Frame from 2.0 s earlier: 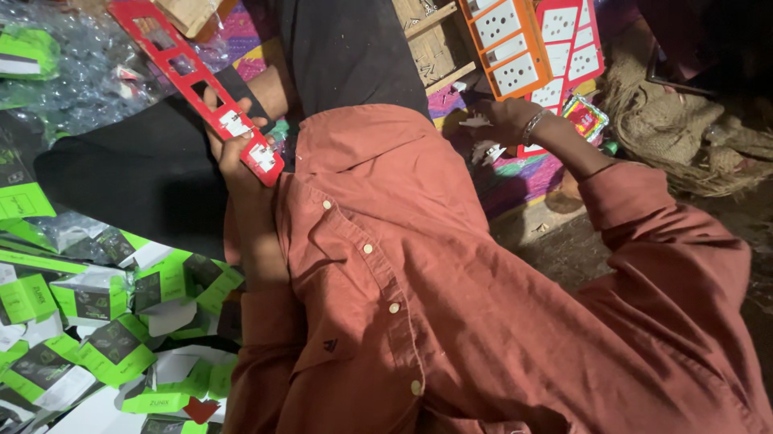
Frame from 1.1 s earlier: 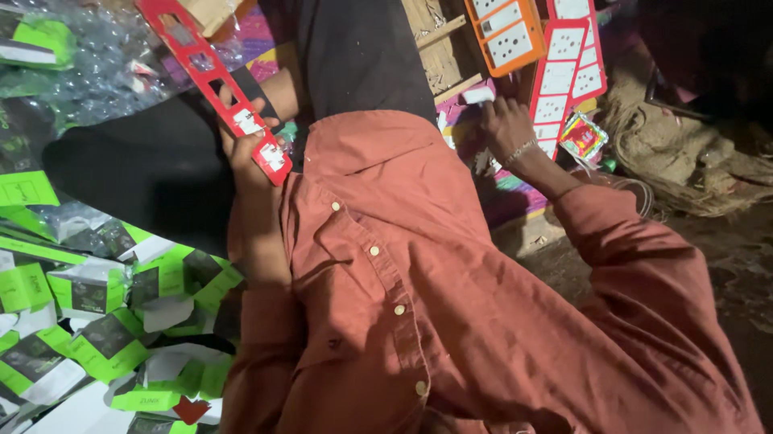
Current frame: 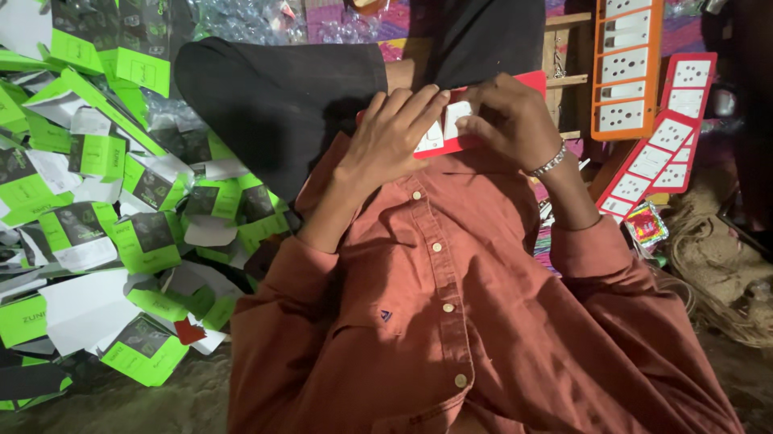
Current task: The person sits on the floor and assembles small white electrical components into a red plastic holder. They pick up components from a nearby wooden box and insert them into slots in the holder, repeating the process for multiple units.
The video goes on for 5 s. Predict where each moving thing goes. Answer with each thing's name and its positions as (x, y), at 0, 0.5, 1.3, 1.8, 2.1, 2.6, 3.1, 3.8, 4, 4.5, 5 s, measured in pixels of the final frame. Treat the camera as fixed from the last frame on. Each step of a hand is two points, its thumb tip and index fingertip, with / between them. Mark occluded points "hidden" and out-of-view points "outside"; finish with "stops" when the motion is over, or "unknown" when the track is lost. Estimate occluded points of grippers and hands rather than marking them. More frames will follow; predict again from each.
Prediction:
red plastic switchboard plate: (453, 117) (456, 85) (419, 80) (454, 50) (467, 87) (468, 96) (466, 99) (460, 69) (398, 58) (358, 69) (351, 69)
white socket module: (458, 119) (469, 98) (407, 92) (433, 73) (460, 94) (464, 101) (463, 109) (438, 91) (391, 77) (360, 68) (351, 68)
left hand: (425, 157)/(443, 91) (427, 137)/(445, 86) (408, 134)/(415, 89) (423, 115)/(431, 95) (443, 128)/(453, 107) (446, 144)/(458, 117) (451, 141)/(458, 121) (433, 138)/(417, 75) (399, 131)/(377, 70) (359, 111)/(370, 85) (351, 110)/(364, 87)
right hand: (464, 124)/(468, 96) (460, 120)/(452, 127) (543, 111)/(545, 105) (540, 100)/(542, 105) (584, 104)/(588, 97) (502, 95)/(502, 90) (469, 98)/(464, 84) (558, 99)/(560, 90) (555, 102)/(560, 102) (535, 115)/(537, 119) (549, 94)/(549, 95)

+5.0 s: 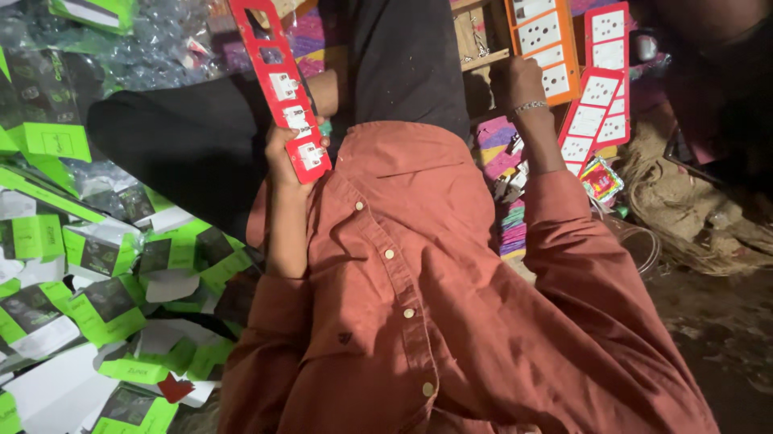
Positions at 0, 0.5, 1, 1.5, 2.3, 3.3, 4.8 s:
red plastic switchboard plate: (283, 87) (276, 92) (271, 96) (275, 95) (274, 97) (284, 83) (320, 68)
white socket module: (283, 86) (278, 89) (272, 94) (277, 92) (276, 93) (284, 84) (321, 75)
left hand: (292, 127)/(301, 101) (284, 131)/(294, 102) (279, 134)/(289, 105) (286, 134)/(293, 106) (285, 133)/(291, 107) (287, 131)/(306, 101) (310, 129)/(338, 95)
right hand: (486, 69)/(487, 69) (478, 80)/(472, 68) (474, 37)/(478, 34) (425, 22)/(443, 9) (446, 14)/(457, 8) (454, 33)/(447, 29) (340, 77)/(344, 71)

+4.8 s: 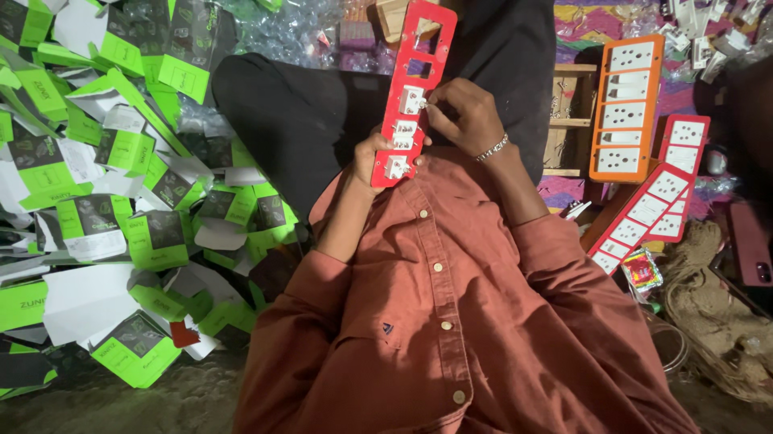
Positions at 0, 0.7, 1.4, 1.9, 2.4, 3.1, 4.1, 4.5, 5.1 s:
right hand: (430, 107)/(436, 102) (427, 105)/(434, 98) (426, 109)/(431, 101) (427, 107)/(428, 100) (426, 108)/(429, 101) (423, 109)/(429, 99) (426, 110)/(427, 103) (422, 109)/(427, 102) (417, 120)/(424, 114)

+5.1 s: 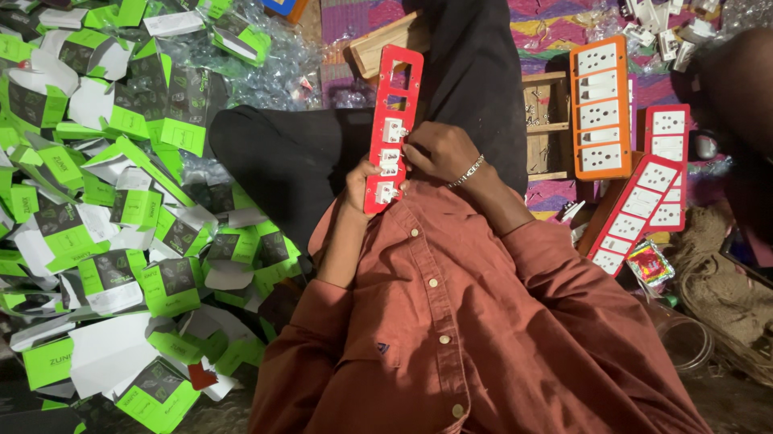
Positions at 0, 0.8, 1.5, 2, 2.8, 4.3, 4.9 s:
red plastic switchboard plate: (393, 129) (392, 128) (391, 129) (389, 128) (389, 130) (356, 120) (423, 118)
white socket module: (393, 130) (392, 130) (391, 130) (389, 130) (390, 131) (360, 128) (411, 134)
left hand: (374, 165)/(399, 143) (374, 167)/(399, 145) (373, 165)/(397, 144) (372, 167)/(398, 145) (374, 166)/(396, 144) (372, 166)/(355, 134) (410, 170)/(410, 145)
right hand: (407, 147)/(413, 141) (412, 142)/(417, 135) (414, 143)/(415, 128) (410, 148)/(413, 136) (410, 148)/(409, 129) (520, 122)/(527, 116) (530, 103)/(538, 103)

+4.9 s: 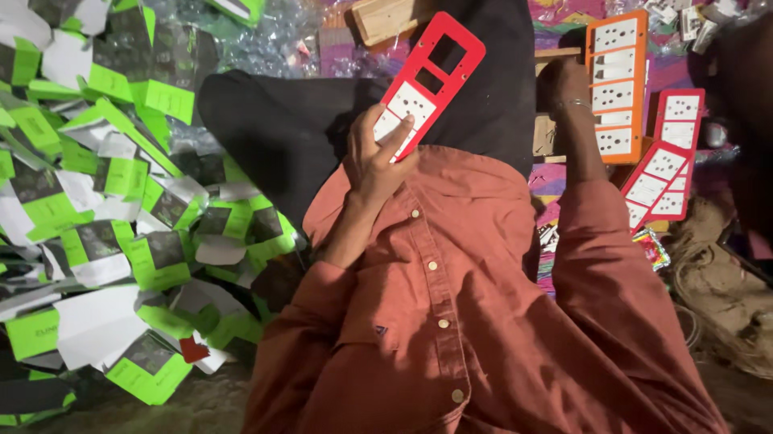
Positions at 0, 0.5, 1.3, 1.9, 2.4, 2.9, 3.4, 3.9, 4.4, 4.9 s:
red plastic switchboard plate: (425, 89) (430, 89) (435, 93) (432, 91) (327, 97) (360, 99) (376, 91) (392, 87) (423, 82) (432, 82)
white socket module: (412, 106) (416, 104) (421, 106) (419, 104) (331, 100) (356, 93) (373, 91) (386, 93) (412, 98) (417, 99)
left hand: (410, 145)/(411, 118) (415, 145)/(417, 116) (413, 148)/(423, 118) (410, 150)/(420, 121) (365, 132)/(326, 108) (385, 133)/(357, 101) (394, 137)/(371, 102) (403, 132)/(392, 107) (414, 138)/(419, 112) (414, 143)/(420, 116)
right hand: (535, 78)/(544, 78) (502, 103)/(500, 94) (442, 121)/(441, 120) (436, 114)/(449, 112) (439, 116)/(439, 106) (412, 138)/(415, 136) (405, 149)/(408, 134) (431, 117)/(436, 123) (445, 106)/(443, 121) (430, 105)/(454, 100)

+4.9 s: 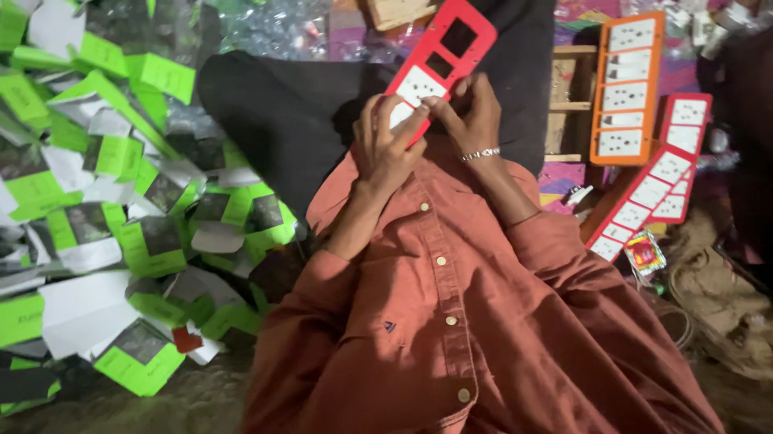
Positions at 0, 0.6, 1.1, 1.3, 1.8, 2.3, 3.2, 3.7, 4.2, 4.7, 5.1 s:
red plastic switchboard plate: (437, 72) (382, 66) (372, 64) (374, 59) (375, 56) (370, 54) (417, 72) (408, 73) stops
white socket module: (422, 89) (374, 86) (367, 80) (368, 73) (369, 71) (369, 72) (405, 105) (399, 98) (398, 96) (397, 93) (399, 83)
left hand: (416, 134)/(424, 107) (385, 129)/(382, 94) (380, 123)/(374, 89) (381, 119)/(374, 84) (383, 117)/(376, 83) (380, 117)/(371, 78) (406, 124)/(406, 82) (396, 122)/(395, 83) stops
right hand: (434, 96)/(459, 93) (542, 62)/(542, 60) (543, 84)/(546, 71) (533, 78)/(544, 68) (529, 73)/(545, 69) (539, 58)/(551, 56) (420, 88)/(423, 82) (411, 88)/(412, 83) (408, 89)/(413, 84) (406, 87)/(412, 80) (404, 91)/(409, 79)

